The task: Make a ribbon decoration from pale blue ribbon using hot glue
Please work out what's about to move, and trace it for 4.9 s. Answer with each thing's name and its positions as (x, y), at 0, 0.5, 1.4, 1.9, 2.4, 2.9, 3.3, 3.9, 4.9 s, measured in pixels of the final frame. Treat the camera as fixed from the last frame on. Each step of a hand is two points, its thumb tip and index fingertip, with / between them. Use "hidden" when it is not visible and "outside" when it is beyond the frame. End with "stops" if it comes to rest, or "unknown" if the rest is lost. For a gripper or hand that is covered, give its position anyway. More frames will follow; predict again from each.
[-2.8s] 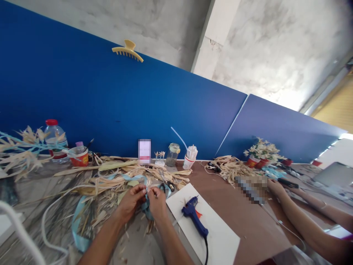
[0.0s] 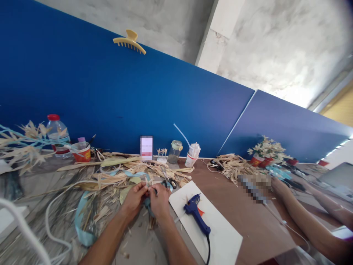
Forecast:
right hand: (151, 188)/(148, 191) (151, 189)/(148, 190) (152, 188)/(149, 189) (150, 193)/(146, 192) (155, 186)/(152, 185) (151, 191)/(147, 192) (161, 184)/(155, 182) (156, 186)/(153, 185) (150, 189)/(147, 190)

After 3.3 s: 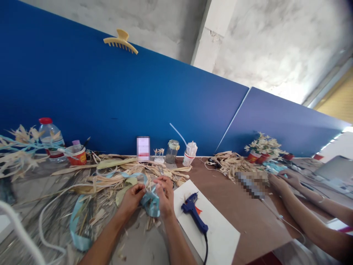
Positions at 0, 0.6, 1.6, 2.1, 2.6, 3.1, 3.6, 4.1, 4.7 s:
left hand: (149, 189)/(147, 191) (151, 190)/(150, 191) (146, 187)/(143, 187) (146, 187)/(145, 186) (147, 189)/(146, 187) (148, 189)/(148, 184) (148, 189)/(148, 184) (148, 189)/(149, 184) (149, 189)/(145, 188)
right hand: (157, 185)/(151, 183) (153, 187)/(149, 185) (147, 189)/(143, 190) (146, 189)/(144, 193) (146, 192)/(144, 194) (146, 191)/(146, 193) (147, 189)/(147, 192) (147, 189)/(148, 192) (148, 190)/(145, 192)

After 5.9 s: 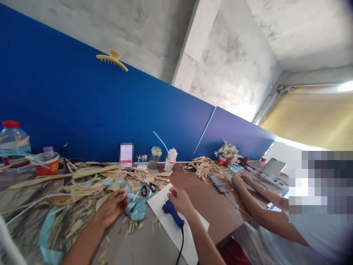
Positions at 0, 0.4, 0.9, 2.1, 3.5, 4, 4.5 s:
dark blue hot glue gun: (172, 211) (171, 207) (179, 206) (141, 209) stops
right hand: (169, 195)/(167, 195) (172, 216)/(174, 210) (178, 202)/(177, 200) (136, 215)/(134, 211) (136, 213)/(134, 212) unknown

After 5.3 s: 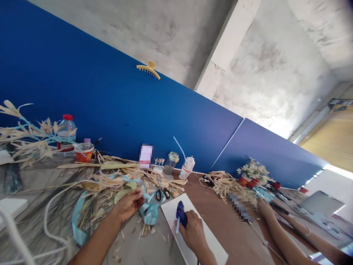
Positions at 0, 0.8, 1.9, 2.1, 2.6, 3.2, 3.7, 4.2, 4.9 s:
dark blue hot glue gun: (181, 216) (186, 223) stops
left hand: (144, 195)/(139, 192) (146, 196)/(142, 194) (148, 196)/(146, 193) (149, 197)/(146, 195) (149, 199)/(146, 197) (149, 197)/(147, 194) (149, 197)/(147, 195) (148, 198)/(145, 196) (151, 196)/(149, 196)
right hand: (179, 220)/(182, 219) (147, 193)/(145, 200) (148, 197)/(145, 199) (147, 198)/(144, 198) (148, 201)/(145, 201) (147, 200)/(147, 200) (147, 200)/(149, 199) (145, 200)/(145, 202) (146, 198)/(148, 200)

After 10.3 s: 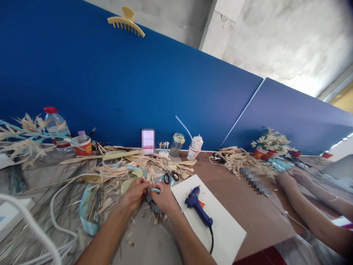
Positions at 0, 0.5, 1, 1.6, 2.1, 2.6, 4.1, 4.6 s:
left hand: (154, 183)/(146, 185) (153, 181)/(152, 180) (154, 182)/(151, 183) (154, 183)/(153, 181) (156, 182)/(151, 183) (154, 180)/(154, 182) (156, 182)/(151, 187) (158, 183)/(150, 187)

